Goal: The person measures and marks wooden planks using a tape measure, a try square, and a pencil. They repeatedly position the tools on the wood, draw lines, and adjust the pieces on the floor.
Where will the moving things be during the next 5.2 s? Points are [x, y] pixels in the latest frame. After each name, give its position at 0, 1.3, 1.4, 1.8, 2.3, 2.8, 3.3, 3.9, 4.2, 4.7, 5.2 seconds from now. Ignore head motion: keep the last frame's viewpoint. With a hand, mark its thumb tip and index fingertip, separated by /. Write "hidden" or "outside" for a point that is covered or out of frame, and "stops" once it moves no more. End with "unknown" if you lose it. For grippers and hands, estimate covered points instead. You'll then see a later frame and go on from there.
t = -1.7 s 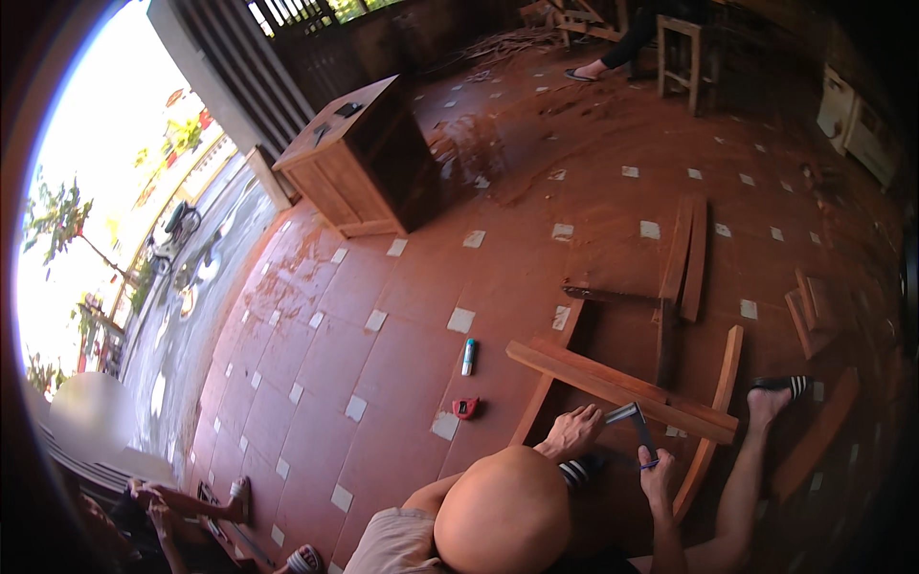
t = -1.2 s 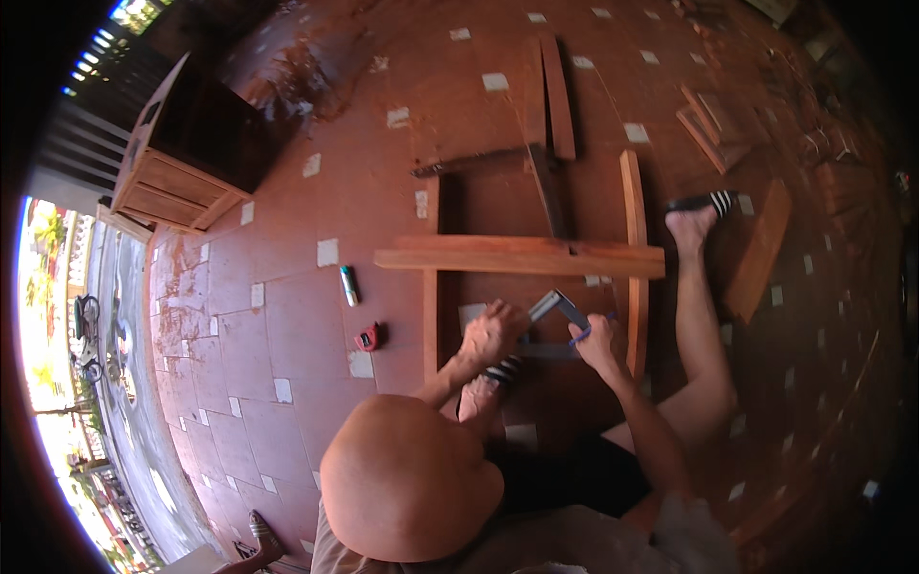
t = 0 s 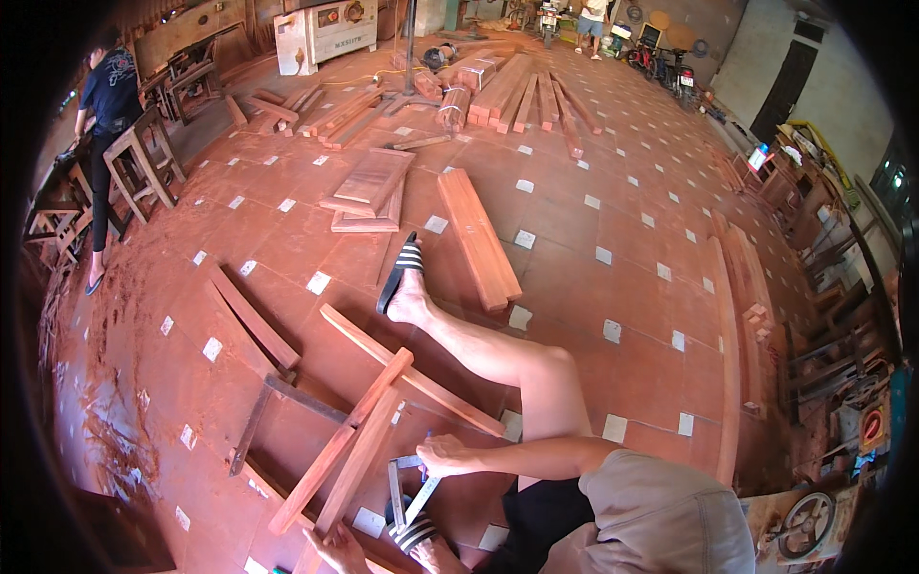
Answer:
metal triangular try square: [409, 486] [393, 479] [386, 474] [379, 441] [396, 445] [407, 474] [350, 505] [349, 497] [349, 497] [347, 497] [360, 479]
blue pen: [427, 453] [410, 441] [403, 437] [386, 401] [399, 405] [415, 427] [378, 483] [348, 467] [349, 470] [345, 470] [353, 445]
wide light wooden plank: [353, 471] [346, 541] [341, 543] [343, 541] [354, 544] [352, 547] [331, 543] [325, 537] [325, 539] [326, 542] [357, 565]
narrow reddish wooden plank: [340, 441] [340, 441] [340, 441] [344, 444] [354, 452] [362, 467] stops
left hand: [305, 529]/[312, 516] outside outside [344, 548]/[350, 560] [355, 547]/[363, 558] [375, 564]/[359, 568] [341, 517]/[321, 505] [337, 509]/[322, 498] [338, 509]/[322, 498] [336, 507]/[319, 495] [348, 500]/[337, 491]
right hand: [426, 468]/[432, 462] [397, 458]/[410, 447] [388, 453]/[404, 442] [380, 419]/[365, 395] [394, 425]/[382, 414] [405, 451]/[398, 434] [359, 497]/[367, 486] [333, 468]/[332, 465] [337, 475]/[331, 470] [334, 474]/[327, 470] [343, 457]/[337, 452]

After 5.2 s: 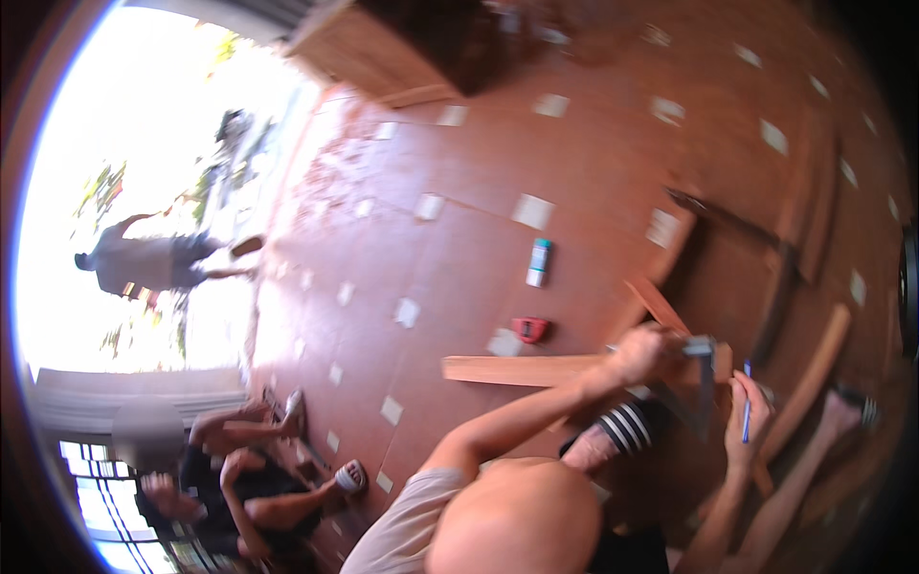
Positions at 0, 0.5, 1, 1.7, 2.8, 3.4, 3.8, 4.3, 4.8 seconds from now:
metal triangular try square: [692, 376] [675, 388] [667, 397] [676, 396] [676, 390] [663, 429] [681, 421] [686, 420] [676, 427]
blue pen: [747, 402] [746, 373] [729, 391] [720, 426] [711, 432] [705, 469] [712, 468] [717, 467] [707, 469]
wide light wooden plank: [586, 370] [583, 364] [605, 369] [615, 373] [599, 371] [584, 353] [581, 312] [498, 277] [577, 320]
left hand: [666, 356]/[675, 340] [657, 355]/[667, 339] [652, 372]/[668, 349] [661, 378]/[678, 354] [670, 375]/[677, 352] [595, 365]/[579, 345] [560, 314]/[547, 328] [428, 254]/[462, 250] [514, 336]/[532, 350]
right hand: [735, 386]/[737, 371] [720, 389]/[737, 364] [714, 381]/[722, 369] [712, 404]/[719, 394] [708, 413]/[712, 407] [707, 442]/[694, 457] [716, 442]/[700, 459] [719, 440]/[705, 454] [713, 445]/[700, 456]

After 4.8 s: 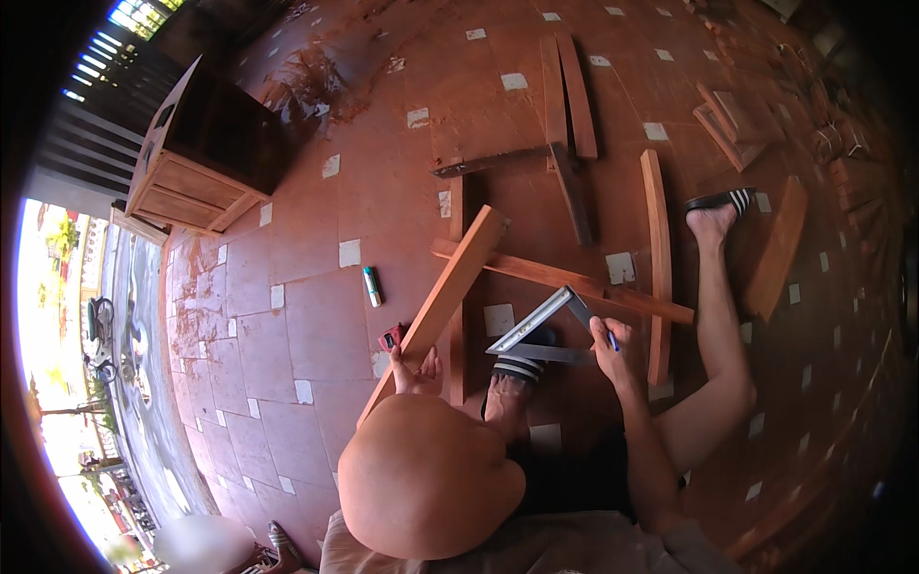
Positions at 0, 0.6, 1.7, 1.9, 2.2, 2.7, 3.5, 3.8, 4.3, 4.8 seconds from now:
metal triangular try square: [554, 329] [546, 329] [446, 297] [440, 298] [450, 299] [459, 283] stops
blue pen: [612, 339] [601, 335] [495, 300] [495, 293] [517, 298] [529, 287] [541, 281] [556, 276] [560, 264] [542, 248]
wide light wooden plank: [434, 316] [442, 298] stops
left hand: [392, 357]/[413, 360] [499, 572]/[538, 555] [427, 308]/[419, 299] [422, 304]/[415, 297] [426, 297]/[422, 292] [431, 282]/[427, 281] [430, 285]/[425, 285] [432, 282]/[427, 281] stops
right hand: [595, 317]/[599, 336] [584, 315]/[588, 333] [478, 287]/[483, 285] [479, 286]/[483, 280] [503, 291]/[506, 285] [516, 279]/[518, 275] [524, 270]/[527, 265] [539, 257]/[543, 247] [540, 233]/[525, 235] [530, 225]/[511, 240]

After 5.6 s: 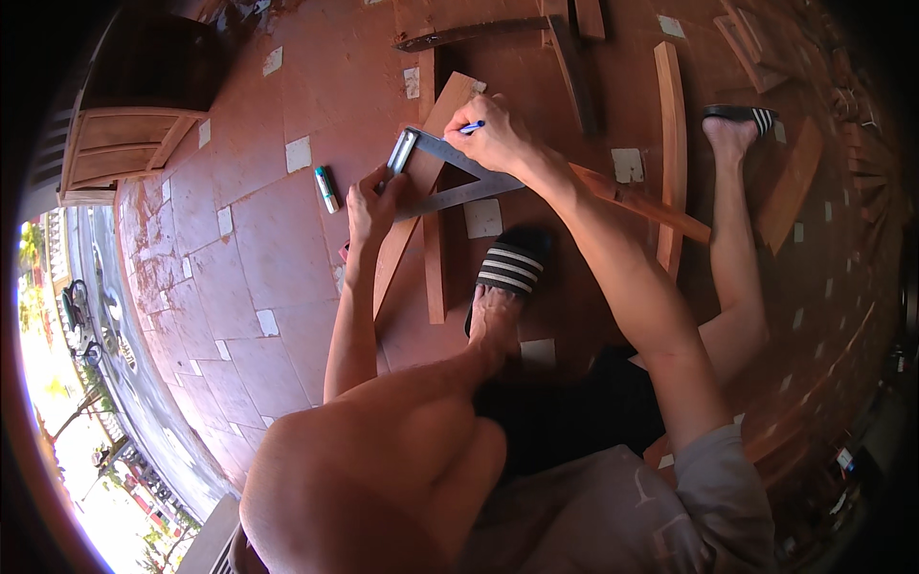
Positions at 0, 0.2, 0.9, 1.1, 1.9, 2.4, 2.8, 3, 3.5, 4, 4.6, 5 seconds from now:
metal triangular try square: [438, 175] [437, 175] [280, 202] [336, 173] [377, 154] [378, 152] [378, 150] [378, 150] [379, 153] [357, 170] [311, 255] [317, 263]
blue pen: [468, 129] [486, 111] [465, 64] [460, 57] [468, 64] [467, 66] [484, 64] [466, 70] [435, 113] [492, 147] [510, 218] [523, 229]
wide light wooden plank: [416, 189] [416, 189] [401, 213] [398, 190] [397, 204] [395, 204] [392, 215] [392, 215] [392, 215] [392, 215] [392, 215] [386, 223]
left hand: [400, 177]/[391, 164] [402, 176]/[392, 163] [288, 223]/[283, 203] [377, 214]/[356, 195] [424, 188]/[410, 170] [425, 188]/[411, 170] [425, 187]/[412, 168] [426, 186]/[413, 168] [426, 186]/[414, 168] [409, 200]/[392, 182] [340, 255]/[332, 251] [400, 261]/[381, 265]
right hand: [446, 132]/[448, 130] [457, 110]/[459, 107] [444, 75]/[468, 90] [426, 68]/[428, 72] [430, 68]/[427, 71] [429, 69]/[426, 71] [444, 49]/[450, 43] [460, 49]/[444, 68] [411, 123]/[414, 119] [474, 144]/[479, 143] [489, 217]/[497, 217] [500, 215]/[493, 223]

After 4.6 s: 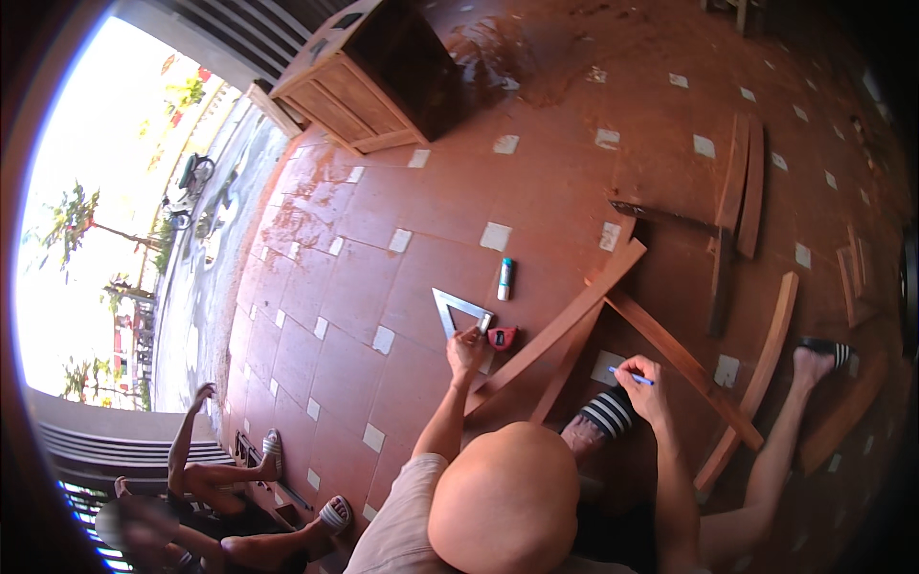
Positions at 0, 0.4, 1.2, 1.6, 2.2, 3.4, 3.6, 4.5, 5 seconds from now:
blue pen: [633, 376] [636, 390] [637, 391] [622, 357] hidden [606, 370] stops
wide light wooden plank: [557, 331] [544, 333] [529, 314] [544, 316] stops
teal and white marker: [505, 278] [505, 278] [505, 278] [505, 280] [586, 320] [542, 247] [539, 247] [536, 251] [544, 247]
left hand: [481, 332]/[476, 324] [529, 365]/[512, 360] [538, 329]/[521, 316] [529, 307]/[513, 302] [580, 336]/[577, 346] [554, 329]/[540, 321] stops
right hand: [618, 369]/[622, 371] [625, 371]/[616, 374] [625, 383]/[623, 376] [612, 372]/[625, 383] [583, 299]/[586, 320] [530, 252]/[547, 250] [529, 253]/[545, 250] [530, 254]/[544, 252] [536, 251]/[551, 250]

